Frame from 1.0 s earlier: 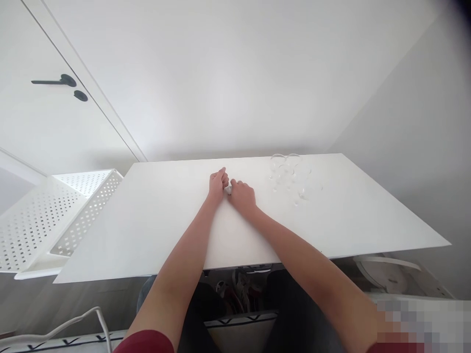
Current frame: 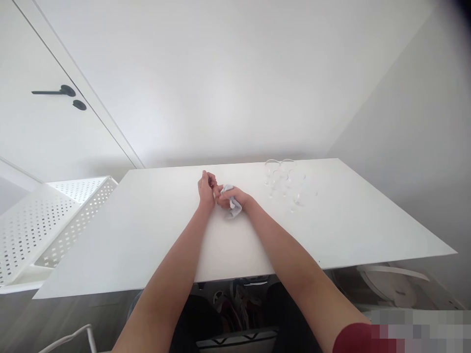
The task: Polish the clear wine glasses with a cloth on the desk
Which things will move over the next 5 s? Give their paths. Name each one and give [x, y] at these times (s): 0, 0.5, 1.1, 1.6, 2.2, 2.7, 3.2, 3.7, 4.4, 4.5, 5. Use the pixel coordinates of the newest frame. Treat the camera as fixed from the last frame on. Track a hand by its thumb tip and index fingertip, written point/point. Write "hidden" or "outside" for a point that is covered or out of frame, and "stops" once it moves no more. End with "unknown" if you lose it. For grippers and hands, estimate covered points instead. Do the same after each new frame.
white polishing cloth: [232, 204] [240, 217] [242, 219] [243, 221] [228, 244] [279, 233] [294, 211] [262, 226] [231, 247] [244, 249] [274, 283]
bunch of four clear wine glasses: [280, 176] [280, 176] [285, 182] [279, 183] [220, 199] [181, 224] [183, 225] [179, 222] stops
single clear wine glass: [296, 197] [296, 197] [296, 197] [296, 197] [296, 197] [296, 197] [292, 202] [258, 216] [210, 236] [209, 232] [209, 232]
left hand: [205, 169]/[213, 183] [256, 173]/[268, 176] [281, 174]/[300, 176] [274, 177]/[283, 183] [217, 200]/[222, 199] [178, 231]/[181, 228] [181, 233]/[186, 227] [154, 233]/[168, 211] [155, 254]/[156, 252] [155, 273]/[155, 271] [271, 289]/[262, 266]
right hand: [220, 199]/[222, 197] [226, 219]/[228, 213] [226, 218]/[229, 212] [228, 225]/[230, 219] [219, 252]/[220, 247] [273, 232]/[276, 237] [288, 204]/[294, 199] [254, 222]/[254, 221] [219, 253]/[220, 229] [235, 250]/[235, 225] [280, 274]/[270, 245]

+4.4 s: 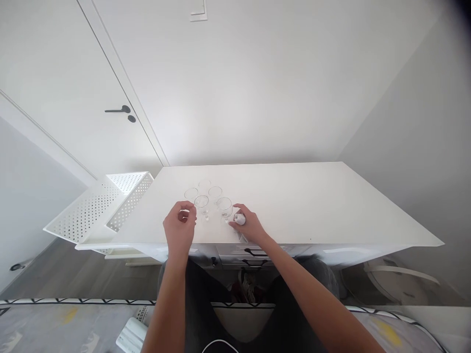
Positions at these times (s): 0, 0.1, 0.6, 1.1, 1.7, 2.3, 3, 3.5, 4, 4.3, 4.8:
white polishing cloth: [240, 221] [250, 222] [268, 236] [262, 256] [257, 254] [264, 293] [253, 271] [261, 283] [261, 259] [262, 263] [255, 274]
left hand: [194, 209]/[194, 209] [196, 215]/[196, 215] [265, 236]/[261, 227] [249, 232]/[246, 236] [233, 234]/[233, 228] [240, 233]/[238, 226] [240, 245]/[235, 241] [231, 249]/[226, 242] [238, 260]/[234, 240] [235, 255]/[237, 254] [237, 241]/[235, 250]
right hand: [231, 223]/[233, 208] [243, 221]/[244, 205] [272, 228]/[267, 214] [285, 249]/[275, 239] [301, 242]/[297, 238] [284, 269]/[273, 268] [289, 266]/[286, 259] [278, 274]/[270, 266] [284, 270]/[285, 253] [297, 266]/[301, 269] [276, 273]/[264, 265]

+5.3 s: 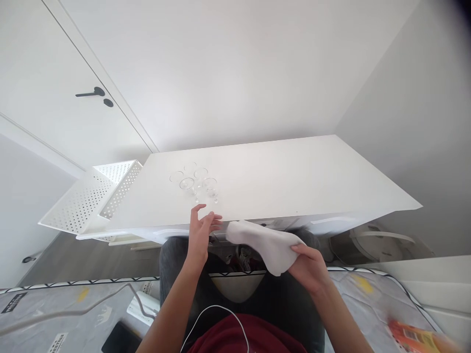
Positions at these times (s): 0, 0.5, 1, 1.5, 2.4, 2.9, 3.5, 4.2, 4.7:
white polishing cloth: [269, 245] [280, 248] [280, 223] [254, 180] [253, 177] [246, 176] stops
single clear wine glass: [210, 188] [210, 188] [236, 182] [237, 172] [238, 170] [238, 170] [241, 172] stops
left hand: [213, 211]/[208, 206] [209, 194]/[208, 190] [227, 176]/[236, 176] [238, 168]/[241, 168] [242, 168]/[236, 167] [243, 168]/[244, 169] [240, 167]/[245, 166] [244, 169]/[245, 165] [245, 169]/[244, 164]
right hand: [290, 244]/[278, 232] [296, 246]/[285, 229] [292, 224]/[291, 212] [249, 197]/[241, 194] [246, 182]/[247, 164] [241, 183]/[244, 164] [245, 183]/[246, 167] [249, 180]/[258, 160] [247, 184]/[248, 165]

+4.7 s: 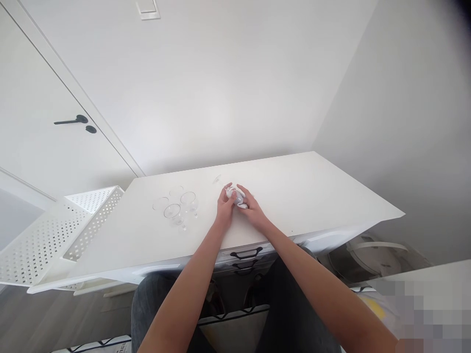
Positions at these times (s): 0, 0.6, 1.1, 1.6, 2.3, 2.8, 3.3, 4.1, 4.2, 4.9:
white polishing cloth: [237, 196] [242, 194] [239, 197] [239, 200] [261, 191] [261, 188] [252, 196] [248, 192] [240, 187] [255, 196]
single clear wine glass: [232, 192] [234, 192] [234, 194] [234, 196] [255, 195] [243, 194] [246, 199] [242, 193] [240, 191] [252, 194]
left hand: [234, 191]/[233, 185] [230, 189]/[233, 186] [230, 189]/[234, 189] [227, 189]/[233, 190] [254, 204]/[252, 200] [242, 195]/[244, 189] [252, 202]/[245, 204] [251, 202]/[241, 201] [248, 200]/[236, 201] [250, 202]/[236, 202]
right hand: [238, 206]/[237, 186] [242, 202]/[247, 181] [241, 209]/[238, 187] [242, 208]/[239, 188] [263, 188]/[264, 182] [264, 187]/[264, 186] [264, 186]/[250, 187] [251, 185]/[246, 182] [241, 189]/[243, 181] [255, 179]/[249, 185]

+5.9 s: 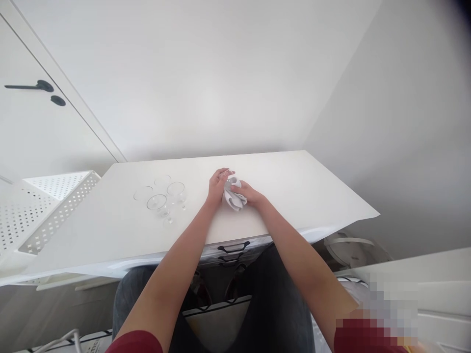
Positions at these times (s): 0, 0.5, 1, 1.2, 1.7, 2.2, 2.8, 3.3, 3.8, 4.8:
white polishing cloth: [234, 193] [230, 190] [230, 191] [229, 191] [234, 192] [230, 191] [244, 178] [234, 184] [249, 176] [250, 180]
left hand: [229, 173]/[230, 171] [223, 171]/[224, 169] [221, 171]/[224, 166] [220, 170]/[222, 166] [229, 174]/[237, 171] [221, 170]/[227, 168] [223, 172]/[223, 167] [216, 170]/[217, 163] [224, 174]/[221, 167] [239, 187]/[229, 174]
right hand: [230, 188]/[230, 191] [227, 185]/[228, 183] [227, 187]/[229, 187] [227, 183]/[230, 187] [229, 184]/[229, 184] [227, 187]/[229, 189] [247, 175]/[246, 174] [227, 185]/[234, 183] [253, 169]/[253, 172] [243, 179]/[247, 176]

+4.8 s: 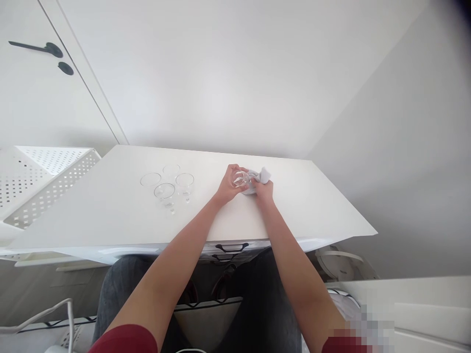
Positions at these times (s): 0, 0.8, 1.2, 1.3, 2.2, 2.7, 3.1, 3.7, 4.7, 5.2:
white polishing cloth: [257, 180] [260, 178] [259, 181] [255, 184] [259, 182] [261, 181] [245, 185] [237, 196] [285, 202] [267, 205]
single clear wine glass: [241, 178] [239, 176] [238, 175] [238, 175] [237, 175] [237, 175] [226, 170] [241, 176] [287, 179] [287, 179]
left hand: [250, 186]/[240, 172] [243, 179]/[233, 167] [240, 176]/[233, 167] [243, 179]/[235, 167] [237, 173]/[232, 166] [241, 177]/[236, 166] [234, 170]/[224, 160] [245, 177]/[241, 169] [224, 167]/[229, 182] [223, 168]/[227, 180]
right hand: [251, 179]/[255, 177] [252, 172]/[254, 173] [260, 169]/[255, 178] [258, 169]/[253, 178] [255, 172]/[255, 178] [264, 171]/[262, 176] [248, 190]/[240, 182] [241, 199]/[232, 190] [285, 205]/[283, 195] [271, 208]/[267, 203]

